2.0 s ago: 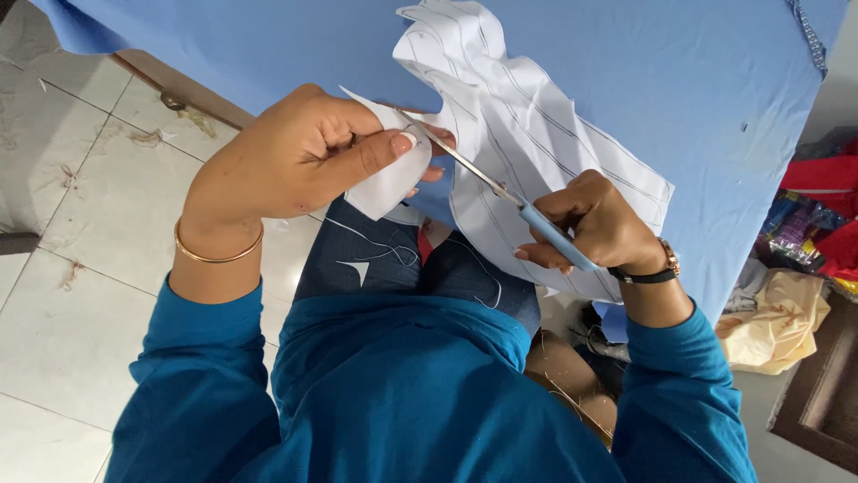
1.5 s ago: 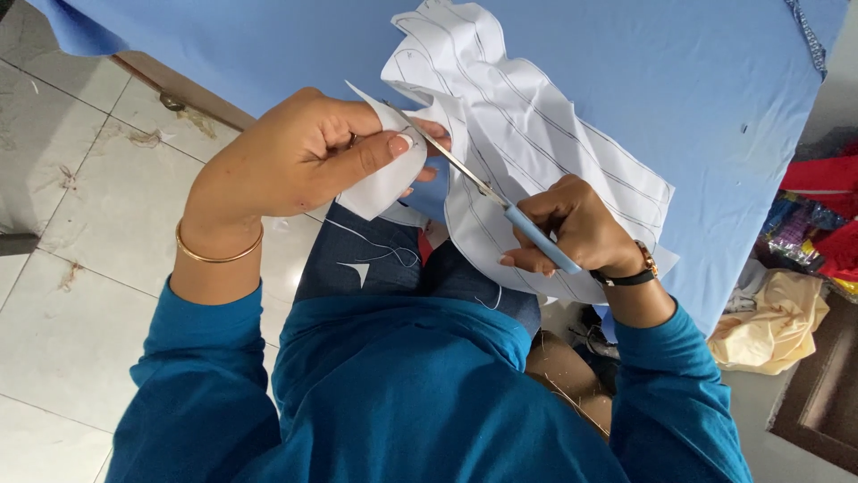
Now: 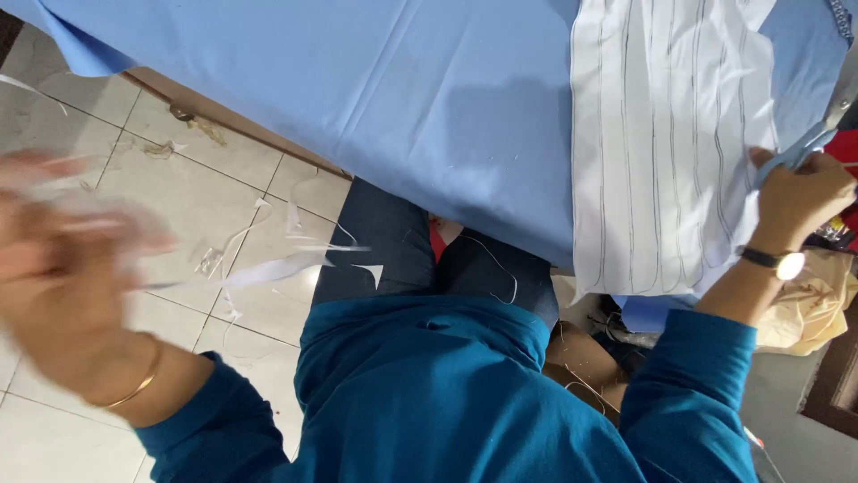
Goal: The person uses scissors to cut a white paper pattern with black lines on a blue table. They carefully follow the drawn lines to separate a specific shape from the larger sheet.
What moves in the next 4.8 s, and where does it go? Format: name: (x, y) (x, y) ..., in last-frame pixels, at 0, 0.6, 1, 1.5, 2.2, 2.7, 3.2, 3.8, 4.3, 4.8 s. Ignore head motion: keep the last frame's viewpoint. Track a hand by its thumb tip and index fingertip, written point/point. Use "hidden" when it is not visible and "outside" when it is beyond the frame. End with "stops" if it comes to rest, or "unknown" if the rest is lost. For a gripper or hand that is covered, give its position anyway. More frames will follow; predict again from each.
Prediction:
blue-handled scissors: (828, 123) (538, 154) (740, 160) (705, 168) (474, 201) (514, 211) (517, 233) (485, 262) stops
white pattern strip: (107, 221) (467, 237) (443, 189) (495, 138) (376, 263) (425, 248) (427, 124) (409, 96) (415, 118) (418, 118)
left hand: (100, 203)/(142, 233) (470, 249)/(494, 180) (270, 243)/(270, 192) (353, 298)/(376, 280) (345, 276)/(320, 250) (422, 275)/(416, 247) (440, 154)/(427, 78) (435, 137)/(416, 44) (443, 161)/(427, 73) (448, 164)/(427, 68)
right hand: (749, 148)/(788, 184) (479, 221)/(507, 217) (661, 168)/(690, 185) (622, 186)/(639, 203) (456, 290)/(478, 280) (477, 280)/(495, 277) (497, 317)/(489, 287) (474, 350)/(474, 326) (469, 339)/(482, 325) (465, 328)/(484, 320)

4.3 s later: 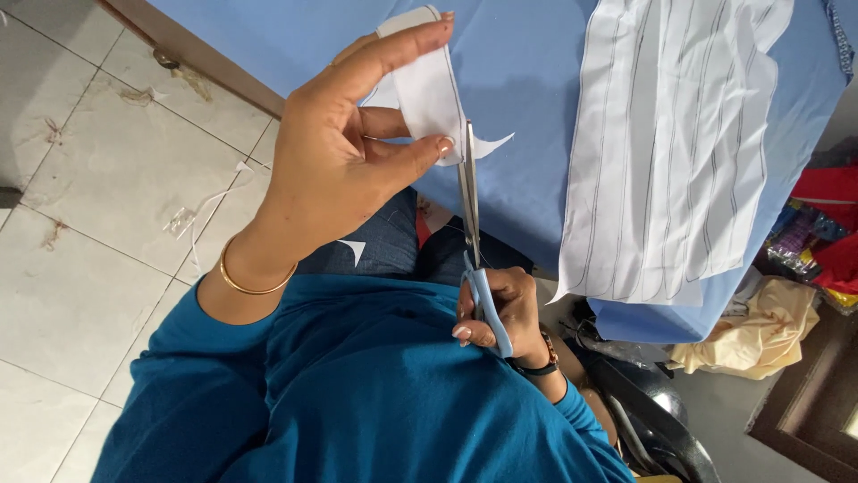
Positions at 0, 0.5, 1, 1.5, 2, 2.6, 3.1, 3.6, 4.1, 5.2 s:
white pattern strip: (426, 87) (431, 87) (430, 86) (425, 89) (424, 91) (429, 115) (427, 118) (432, 136) (426, 137) (431, 150)
left hand: (451, 140)/(446, 36) (456, 143)/(447, 31) (454, 140)/(447, 31) (452, 142)/(442, 28) (451, 147)/(438, 33) (451, 172)/(447, 61) (447, 176)/(443, 70) (444, 191)/(450, 88) (444, 200)/(439, 76) (446, 219)/(451, 108)
right hand: (453, 332)/(467, 319) (449, 321)/(469, 314) (448, 318)/(469, 313) (441, 309)/(471, 319) (436, 308)/(460, 316) (439, 313)/(464, 316) (435, 303)/(465, 314) (441, 308)/(466, 312) stops

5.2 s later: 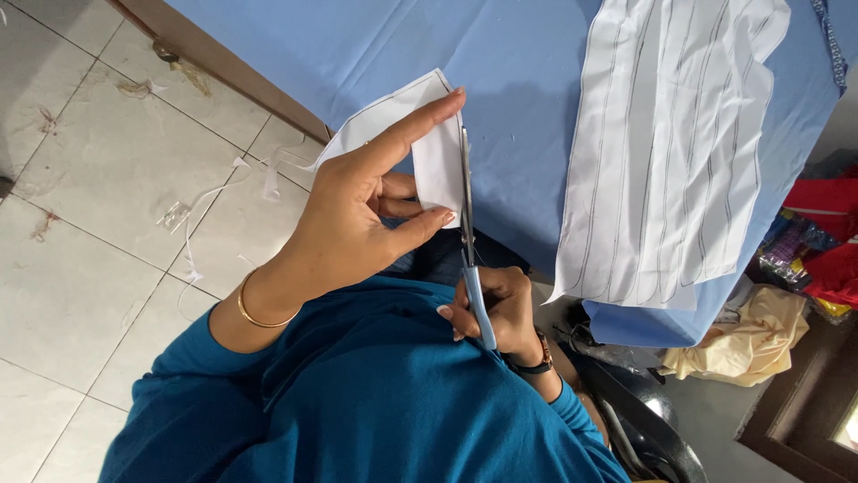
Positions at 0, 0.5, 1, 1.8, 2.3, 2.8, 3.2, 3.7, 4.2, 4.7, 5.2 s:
blue-handled scissors: (468, 247) (462, 250) (465, 249) (454, 249) (496, 202) (478, 217) (440, 254) (448, 263) (457, 271) (459, 263) (455, 261)
white pattern strip: (436, 145) (427, 145) (430, 155) (372, 132) (414, 208) (367, 172) (325, 123) (357, 112) (370, 119) (393, 130) (395, 133)
left hand: (448, 214)/(457, 104) (443, 222)/(434, 92) (439, 233)/(442, 108) (359, 161)/(403, 134) (417, 243)/(433, 175) (379, 202)/(359, 127) (348, 157)/(294, 45) (383, 156)/(345, 51) (389, 166)/(358, 65) (411, 176)/(385, 85) (414, 178)/(389, 94)
right hand: (436, 306)/(464, 314) (433, 308)/(463, 318) (436, 310)/(464, 315) (427, 313)/(462, 322) (418, 271)/(442, 268) (404, 283)/(428, 278) (428, 355)/(435, 316) (452, 352)/(459, 328) (459, 358)/(468, 333) (453, 351)/(461, 325) (437, 342)/(458, 326)

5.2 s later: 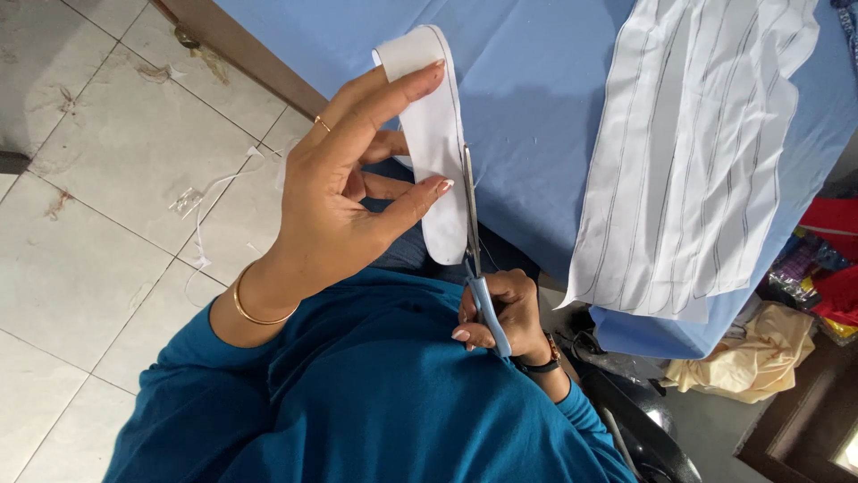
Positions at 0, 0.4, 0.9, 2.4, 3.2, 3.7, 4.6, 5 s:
white pattern strip: (432, 126) (434, 128) (446, 145) (460, 169) (467, 176) (462, 176) (424, 146) (430, 134)
left hand: (446, 173)/(431, 87) (448, 177)/(433, 84) (455, 196)/(451, 104) (470, 214)/(471, 137) (469, 232)/(469, 138) (466, 231)/(465, 138) (451, 179)/(437, 85) (425, 151)/(423, 75)
right hand: (452, 338)/(472, 324) (443, 316)/(474, 323) (450, 326)/(473, 320) (446, 310)/(474, 313) (451, 311)/(475, 312) (443, 299)/(469, 313) (449, 327)/(474, 322) (453, 328)/(477, 324)

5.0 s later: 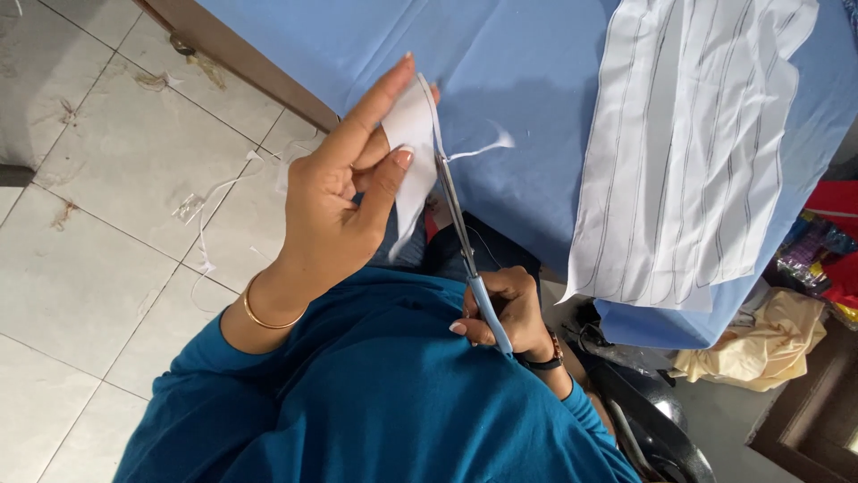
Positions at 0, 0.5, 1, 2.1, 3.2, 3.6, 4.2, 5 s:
white pattern strip: (412, 131) (416, 146) (428, 159) (429, 170) (426, 170) (424, 169) (421, 163) (433, 174)
left hand: (407, 149)/(401, 72) (414, 165)/(425, 114) (437, 184)/(429, 96) (433, 198)/(430, 97) (431, 206)/(432, 101) (431, 205)/(433, 103) (433, 206)/(415, 89) (438, 225)/(438, 107)
right hand: (448, 326)/(473, 321) (445, 317)/(472, 312) (441, 313)/(469, 311) (469, 341)/(473, 318) (447, 322)/(468, 312) (441, 308)/(474, 314) (437, 315)/(468, 313) (434, 307)/(464, 310)

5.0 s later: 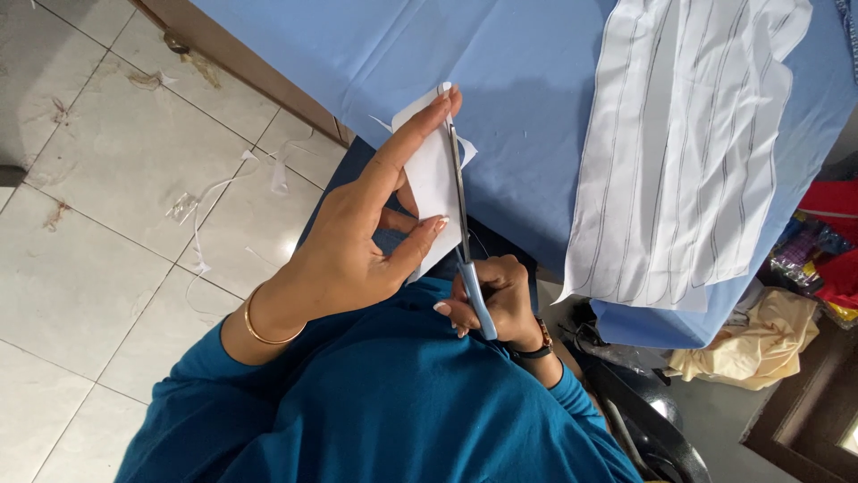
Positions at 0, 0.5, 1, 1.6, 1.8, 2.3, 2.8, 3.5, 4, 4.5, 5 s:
blue-handled scissors: (464, 244) (467, 241) (454, 251) (450, 254) (449, 257) (463, 253) (466, 252) (463, 253) (472, 250) stops
white pattern strip: (433, 174) (431, 175) (401, 141) (377, 127) (380, 132) (415, 144) (432, 143) (432, 151) (446, 166) (443, 167) (444, 133)
left hand: (438, 226)/(439, 106) (439, 223)/(438, 110) (409, 164)/(408, 110) (400, 154)/(403, 93) (399, 155)/(392, 86) (431, 174)/(431, 106) (445, 174)/(443, 105) (443, 181)/(446, 107) (454, 202)/(454, 130) (451, 200)/(451, 129) (460, 222)/(451, 134)

